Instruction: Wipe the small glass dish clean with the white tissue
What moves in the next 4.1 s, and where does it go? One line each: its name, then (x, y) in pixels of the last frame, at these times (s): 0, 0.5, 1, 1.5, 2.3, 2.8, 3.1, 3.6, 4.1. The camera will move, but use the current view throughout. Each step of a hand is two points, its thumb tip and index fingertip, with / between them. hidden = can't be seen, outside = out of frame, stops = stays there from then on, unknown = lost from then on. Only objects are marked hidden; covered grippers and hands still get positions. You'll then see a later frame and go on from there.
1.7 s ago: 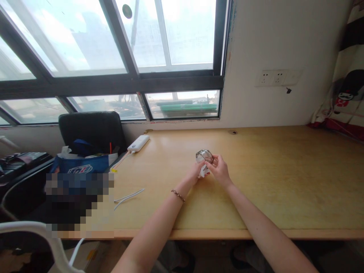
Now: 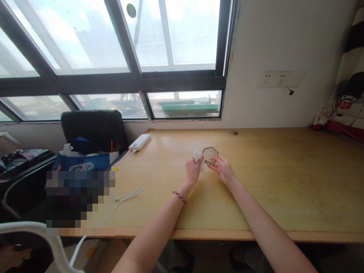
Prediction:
small glass dish: (210, 156) (208, 158) (211, 158) (210, 158) (210, 158) (212, 154) (210, 154) (212, 155) (217, 160)
white tissue: (198, 157) (198, 158) (207, 159) (207, 160) (204, 157) (205, 152) (202, 160) (205, 153) (218, 160)
left hand: (203, 157)/(202, 159) (197, 163)/(198, 155) (203, 163)/(210, 159) (211, 164)/(211, 169) (211, 162)/(215, 166) (208, 160)/(211, 149) (197, 151)/(206, 151) (212, 160)/(210, 153) (220, 172)/(226, 163)
right hand: (216, 157)/(213, 157) (215, 157)/(212, 159) (217, 156)/(214, 159) (216, 157)/(215, 158) (216, 157)/(213, 158) (219, 155)/(214, 155) (217, 156)/(214, 151) (220, 153)/(218, 148) (221, 157)/(217, 157)

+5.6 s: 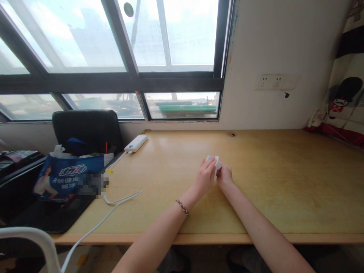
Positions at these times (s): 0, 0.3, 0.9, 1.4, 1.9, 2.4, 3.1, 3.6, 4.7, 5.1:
small glass dish: hidden (214, 165) (208, 163) (208, 158) (225, 150) (248, 144) (255, 144) stops
white tissue: (214, 162) (205, 172) (202, 170) (197, 166) (202, 165) (203, 166) (205, 166) (210, 171) (213, 175) (210, 168)
left hand: (215, 168)/(220, 160) (210, 164)/(213, 167) (202, 157)/(210, 160) (199, 157)/(202, 157) (204, 160)/(205, 158) (202, 158)/(206, 159) (199, 156)/(208, 159) (210, 166)/(213, 164) (209, 165)/(211, 167) (202, 160)/(203, 160)

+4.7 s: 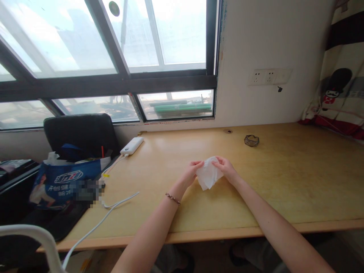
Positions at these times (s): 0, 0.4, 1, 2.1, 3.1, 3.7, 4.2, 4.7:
white tissue: (209, 173) (206, 166) (211, 168) (210, 171) (211, 164) (211, 164) (213, 165) (216, 163)
left hand: (204, 163)/(207, 165) (197, 159)/(198, 159) (203, 161)/(205, 163) (208, 165)/(207, 170) (206, 165)/(207, 166) (202, 163)/(204, 162) (202, 167)/(202, 168) (206, 170)/(207, 171)
right hand: (213, 163)/(211, 160) (216, 161)/(215, 159) (216, 161)/(220, 153) (216, 163)/(216, 161) (218, 158)/(217, 155) unknown

